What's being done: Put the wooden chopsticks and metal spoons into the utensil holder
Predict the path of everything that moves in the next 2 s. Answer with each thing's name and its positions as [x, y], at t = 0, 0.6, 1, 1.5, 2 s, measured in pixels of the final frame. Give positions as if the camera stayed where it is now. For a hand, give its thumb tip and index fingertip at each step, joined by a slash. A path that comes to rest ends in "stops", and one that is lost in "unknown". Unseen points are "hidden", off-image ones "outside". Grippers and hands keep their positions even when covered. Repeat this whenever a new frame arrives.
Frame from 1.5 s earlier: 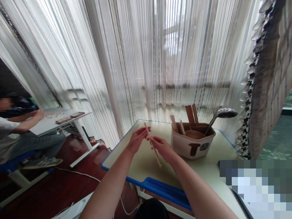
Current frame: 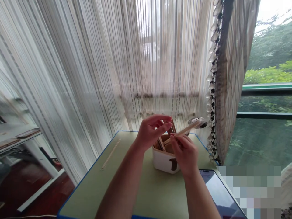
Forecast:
light wooden chopstick: [182, 133] [164, 137] [164, 138] [162, 143] [161, 143]
left hand: [171, 125]/[171, 119] [166, 121]/[161, 115] [163, 121]/[161, 122] [161, 130]/[159, 126] [161, 133]/[161, 130]
right hand: [172, 138]/[170, 140] [165, 144]/[164, 144] [165, 146]/[164, 147] [164, 146]/[162, 147] [163, 145]/[161, 143]

